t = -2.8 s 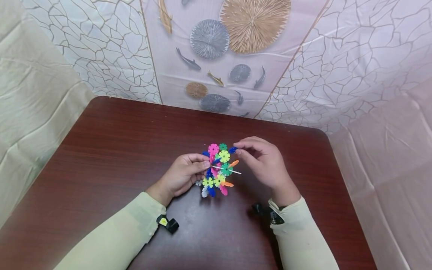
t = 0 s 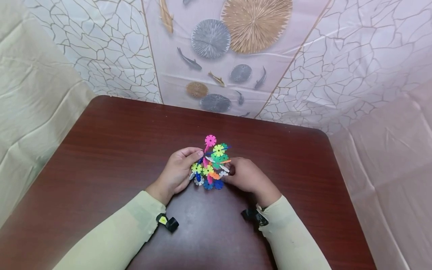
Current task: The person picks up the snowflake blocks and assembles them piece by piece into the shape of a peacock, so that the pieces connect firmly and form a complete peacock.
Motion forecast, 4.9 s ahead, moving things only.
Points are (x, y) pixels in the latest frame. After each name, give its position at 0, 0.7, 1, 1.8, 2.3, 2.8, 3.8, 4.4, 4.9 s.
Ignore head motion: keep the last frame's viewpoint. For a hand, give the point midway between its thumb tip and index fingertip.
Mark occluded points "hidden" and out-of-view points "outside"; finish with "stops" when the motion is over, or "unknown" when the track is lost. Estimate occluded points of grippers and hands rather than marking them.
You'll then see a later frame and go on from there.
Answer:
multicolored snowflake block assembly: (211, 161) (212, 168) (211, 169) (210, 170) (210, 168) (211, 168) (213, 170) stops
dark blue snowflake block: (226, 148) hidden hidden (226, 167) (226, 166) (228, 166) stops
white snowflake block: (225, 172) (228, 153) (227, 157) (224, 159) (224, 159) (226, 159) stops
left hand: (208, 152) (211, 156) (212, 156) (212, 158) (211, 155) (211, 155) (213, 157) stops
right hand: (229, 175) (233, 151) (231, 155) (229, 163) (227, 156) (227, 157) (226, 161) stops

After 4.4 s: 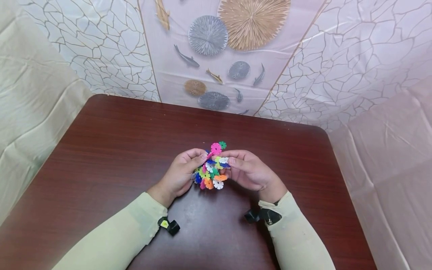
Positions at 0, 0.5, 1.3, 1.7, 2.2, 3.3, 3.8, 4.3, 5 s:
right hand: (224, 159) (226, 159) (227, 157) (225, 156) (228, 163) (228, 162) (229, 162) stops

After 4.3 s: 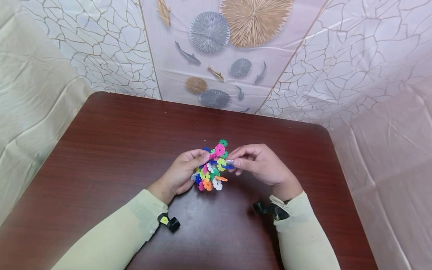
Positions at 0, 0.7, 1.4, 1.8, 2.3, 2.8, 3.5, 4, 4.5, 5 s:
multicolored snowflake block assembly: (213, 170) (213, 170) (213, 167) (214, 167) (214, 167) (214, 167) (205, 155) (208, 158) (212, 168) (212, 170)
dark blue snowflake block: (229, 167) (230, 167) (229, 167) (229, 166) (229, 167) (229, 169) (218, 144) (224, 155) (230, 165) (231, 168)
white snowflake block: (229, 161) (228, 161) (227, 160) (227, 160) (227, 160) (228, 161) (214, 138) (222, 139) (230, 157) (230, 160)
green snowflake block: hidden hidden hidden hidden hidden hidden (224, 154) (224, 156) (232, 142) (228, 144)
left hand: (217, 157) (217, 157) (214, 155) (214, 154) (214, 154) (214, 154) (203, 143) (205, 147) (214, 154) (215, 156)
right hand: (234, 162) (233, 160) (229, 159) (228, 158) (229, 158) (229, 159) (234, 148) (230, 156) (237, 140) (234, 143)

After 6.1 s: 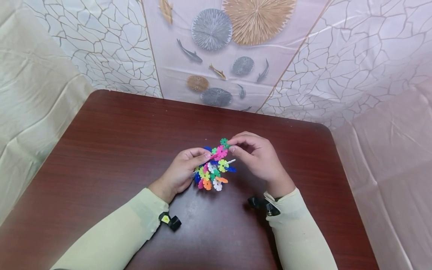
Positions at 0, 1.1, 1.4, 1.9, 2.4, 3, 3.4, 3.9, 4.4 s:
multicolored snowflake block assembly: (213, 170) (214, 167) (214, 169) (215, 170) (217, 176) stops
dark blue snowflake block: (232, 170) (232, 161) (232, 165) (232, 168) (234, 177) (234, 181) stops
white snowflake block: (232, 161) (229, 154) (230, 157) (230, 160) (234, 169) stops
green snowflake block: (227, 146) (227, 143) (228, 146) (230, 149) (233, 156) (235, 158) (235, 159) (238, 159) (237, 163)
green snowflake block: (224, 142) (224, 142) (226, 143) (230, 146) (227, 146) (230, 151) (230, 153) stops
left hand: (216, 155) (218, 152) (221, 155) (221, 158) (224, 162) (224, 163) (224, 164) (219, 164) (219, 165)
right hand: (233, 146) (230, 142) (232, 145) (233, 146) (232, 143) (235, 148) (234, 152) (238, 152) (235, 155)

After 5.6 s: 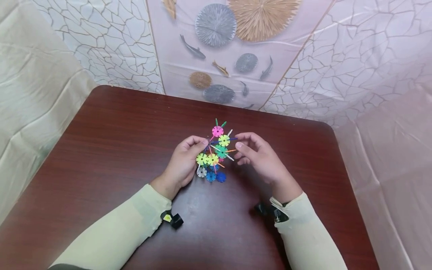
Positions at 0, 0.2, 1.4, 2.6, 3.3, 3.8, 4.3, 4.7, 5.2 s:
multicolored snowflake block assembly: (216, 150) (219, 150) (261, 159) (258, 156) stops
white snowflake block: (229, 133) (233, 133) (258, 140) (255, 142) stops
green snowflake block: (223, 124) (227, 125) (250, 135) (247, 139) stops
green snowflake block: (217, 122) (220, 122) (244, 136) (242, 139) stops
white snowflake block: (201, 173) (201, 173) (201, 173) (201, 173) (202, 171) (203, 170) (211, 156) (213, 158) (215, 160)
dark blue snowflake block: (221, 177) (221, 177) (221, 177) (221, 177) (221, 176) (222, 177) (221, 158) (221, 157) (219, 160)
left hand: (213, 142) (217, 142) (251, 154) (241, 148) (207, 171) (208, 169) (216, 155) (219, 158) (220, 162)
right hand: (240, 141) (244, 143) (271, 145) (271, 145) (223, 173) (225, 174) (227, 154) (227, 154) (224, 157)

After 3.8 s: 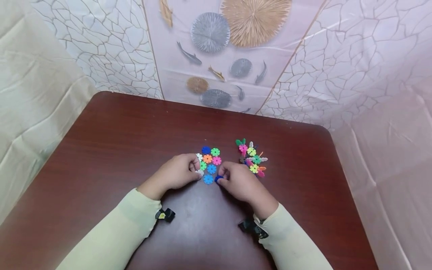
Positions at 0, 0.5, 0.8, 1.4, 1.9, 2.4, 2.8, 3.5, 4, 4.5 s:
white snowflake block: (200, 173) (207, 158) (210, 160) (212, 162) (193, 144) (194, 144) (202, 149) (211, 159) (211, 157) (208, 161)
dark blue snowflake block: (219, 179) (217, 160) (218, 159) (216, 162) (202, 143) (203, 144) (208, 153) hidden hidden (206, 167)
light blue snowflake block: (209, 179) (209, 179) (209, 179) (209, 179) (207, 179) (213, 183) (220, 157) (218, 159) (216, 159) (214, 159)
left hand: (205, 171) (213, 157) (216, 161) (217, 164) (200, 145) (199, 144) (207, 150) (216, 160) stops
right hand: (222, 177) (224, 157) (224, 156) (220, 160) (211, 172) (213, 183) (224, 157) (225, 158) (223, 157) (221, 155)

